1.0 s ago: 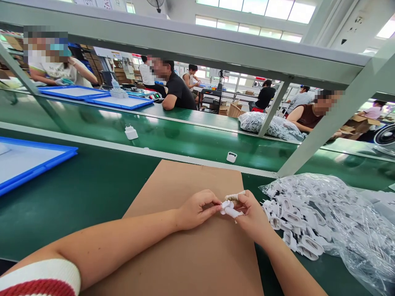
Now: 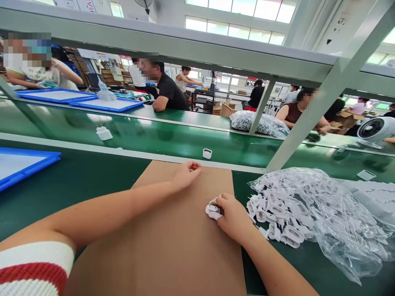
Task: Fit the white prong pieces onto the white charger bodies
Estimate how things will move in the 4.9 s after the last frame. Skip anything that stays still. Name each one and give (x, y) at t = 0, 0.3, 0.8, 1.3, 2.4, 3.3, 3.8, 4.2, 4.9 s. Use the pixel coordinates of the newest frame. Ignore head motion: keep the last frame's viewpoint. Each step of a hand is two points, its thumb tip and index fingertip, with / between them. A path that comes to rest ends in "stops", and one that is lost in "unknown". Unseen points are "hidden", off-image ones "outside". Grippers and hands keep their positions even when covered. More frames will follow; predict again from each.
white prong piece: (212, 210) (215, 203) (226, 189) (209, 196) (180, 199) (202, 202) (186, 143) (180, 142) (125, 130)
white charger body: (207, 154) (204, 153) (212, 183) (195, 205) (171, 198) (198, 211) (187, 147) (181, 146) (126, 136)
left hand: (201, 169)/(199, 167) (205, 156)/(198, 146) (209, 189)/(209, 170) (205, 216)/(209, 201) (204, 213)/(206, 210) (210, 210)/(212, 202) (190, 147)/(186, 146) (188, 149)/(174, 138) (207, 206)/(215, 198)
right hand: (221, 215)/(216, 214) (215, 209)/(213, 210) (222, 192)/(219, 189) (212, 197)/(215, 191) (213, 206)/(207, 210) (213, 205)/(208, 192) (212, 211)/(208, 187) (211, 215)/(205, 196) (210, 214)/(203, 213)

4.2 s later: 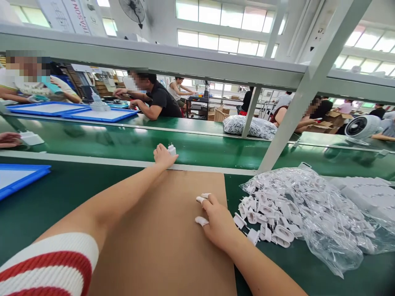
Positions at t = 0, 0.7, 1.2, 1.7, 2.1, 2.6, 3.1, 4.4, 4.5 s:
white prong piece: (172, 148) (108, 139) (108, 139) (108, 139) (108, 139) (108, 139) (108, 139) hidden hidden
white charger body: (172, 152) (110, 144) stops
left hand: (180, 154)/(166, 144) (196, 209)/(203, 201) (194, 210)/(202, 203) (196, 213)/(194, 213) (194, 216)/(193, 214) (193, 217)/(192, 216) (194, 217)/(195, 217) (198, 214)/(201, 207) (197, 215)/(201, 205)
right hand: (202, 219)/(196, 200) (200, 218)/(194, 217) (201, 218)/(194, 216) (201, 217)/(197, 219) (201, 218)/(196, 220) (202, 219)/(198, 223) (200, 220)/(198, 225) (201, 218)/(201, 216) (209, 214)/(208, 207)

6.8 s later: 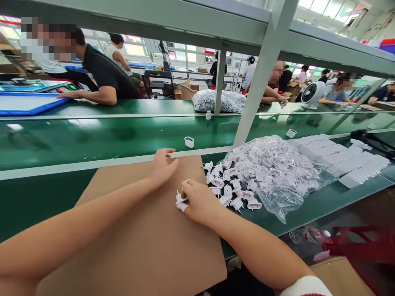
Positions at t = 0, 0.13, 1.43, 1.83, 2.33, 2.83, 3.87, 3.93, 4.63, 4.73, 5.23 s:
white prong piece: (181, 201) (179, 205) (119, 202) (119, 204) (119, 208) (123, 211) (87, 211) (85, 211) (76, 216) (74, 218) (102, 214)
white charger body: (189, 142) (189, 142) (156, 202) (151, 204) (150, 205) (152, 204) (124, 207) (123, 207) (106, 209) (104, 210) (122, 208)
left hand: (180, 159)/(175, 152) (193, 148)/(183, 140) (172, 205)/(173, 202) (170, 205)/(171, 203) (170, 206)/(170, 204) (169, 203)/(171, 197) (149, 202)/(162, 195) (148, 202)/(162, 196) (145, 206)/(159, 194) (145, 206)/(159, 194) (154, 196)/(166, 193)
right hand: (187, 202)/(185, 200) (186, 207)/(184, 202) (176, 198)/(167, 198) (177, 199)/(169, 205) (178, 202)/(170, 204) (165, 201)/(164, 179) (163, 204)/(159, 192) (163, 204)/(159, 192) (166, 202)/(155, 193) (166, 202)/(154, 194) (174, 200)/(164, 194)

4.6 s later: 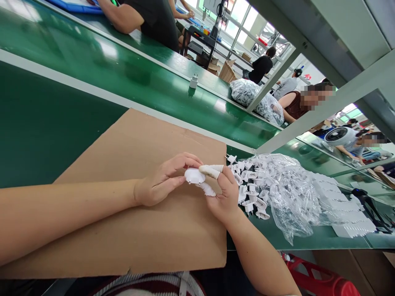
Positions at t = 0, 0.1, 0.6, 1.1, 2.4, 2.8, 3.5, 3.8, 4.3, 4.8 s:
white prong piece: (194, 177) (194, 178) (194, 177) (191, 176) hidden outside stops
white charger body: (194, 174) (193, 174) (194, 174) (191, 181) hidden outside stops
white prong piece: hidden hidden hidden hidden (274, 192) (253, 196) (294, 195) (283, 200) (212, 173) (201, 175)
white charger body: hidden hidden hidden (274, 148) (274, 148) (274, 148) (245, 155) (233, 194) (203, 176) (198, 177)
left hand: (187, 176)/(201, 170) (188, 177)/(200, 170) (193, 169)/(201, 171) (199, 167)/(203, 170) (202, 116)/(200, 99) (234, 139)/(234, 123) (223, 153)/(220, 139) (198, 190)/(208, 168) (204, 185)/(201, 181) (203, 184)/(198, 182)
right hand: (202, 180)/(200, 168) (202, 180)/(199, 169) (205, 180)/(202, 171) (200, 185)/(205, 167) (221, 171)/(224, 171) (209, 186)/(214, 179) (228, 173)/(226, 159) (219, 174)/(218, 164) (209, 180)/(199, 173) (209, 180)/(200, 179)

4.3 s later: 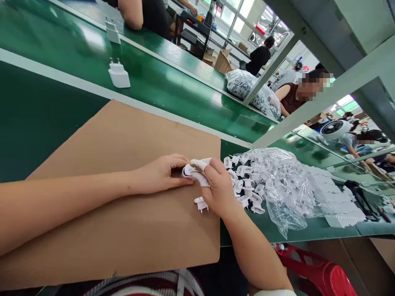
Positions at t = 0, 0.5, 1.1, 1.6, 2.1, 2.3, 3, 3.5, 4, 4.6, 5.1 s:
white prong piece: (192, 169) (187, 171) (177, 155) (179, 81) hidden hidden hidden hidden hidden hidden hidden
white charger body: (187, 172) (179, 174) (169, 166) (177, 87) hidden hidden hidden hidden hidden hidden hidden
white prong piece: (202, 203) (202, 203) (203, 200) (200, 182) (204, 169) (206, 165) (203, 165) (201, 164) (200, 172) (194, 177) (195, 176)
left hand: (195, 181)/(193, 176) (194, 180)/(190, 178) (193, 165)/(195, 159) (184, 94)/(180, 90) (194, 122)/(194, 115) (202, 175)/(206, 167) (197, 171)/(199, 169) (200, 171)/(203, 162) (201, 171)/(200, 171) (200, 165)/(196, 175) (198, 167)/(195, 168)
right hand: (202, 176)/(190, 168) (202, 176)/(192, 175) (200, 196)/(195, 177) (196, 179)/(194, 184) (208, 166)/(205, 164) (212, 162)/(211, 158) (215, 169)/(211, 163) (214, 166)/(209, 164) (213, 171)/(209, 173) (207, 174)/(203, 176) (208, 175)/(207, 179)

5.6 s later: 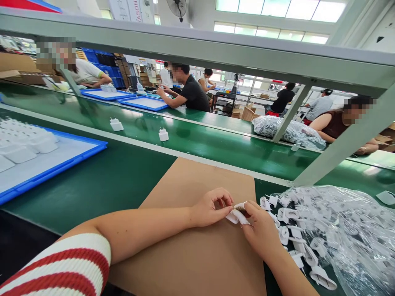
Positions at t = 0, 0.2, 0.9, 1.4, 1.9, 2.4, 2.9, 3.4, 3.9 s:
white prong piece: (232, 216) (233, 217) (233, 207) (235, 205) (233, 206) (232, 207) (230, 212) (225, 217) (234, 208)
left hand: (232, 208)/(230, 208) (233, 211)/(230, 209) (231, 203)/(230, 203) (233, 208)/(235, 205) (229, 201)/(230, 207) (228, 200)/(229, 209) (229, 201)/(228, 207) (229, 199)/(228, 211) (232, 204)/(234, 203)
right hand: (244, 216)/(242, 220) (246, 217)/(242, 218) (242, 217)/(236, 212) (239, 219)/(234, 205) (238, 214)/(233, 207) (239, 215)/(233, 208) (234, 221)/(228, 211) (234, 225)/(230, 221) (240, 212)/(236, 212)

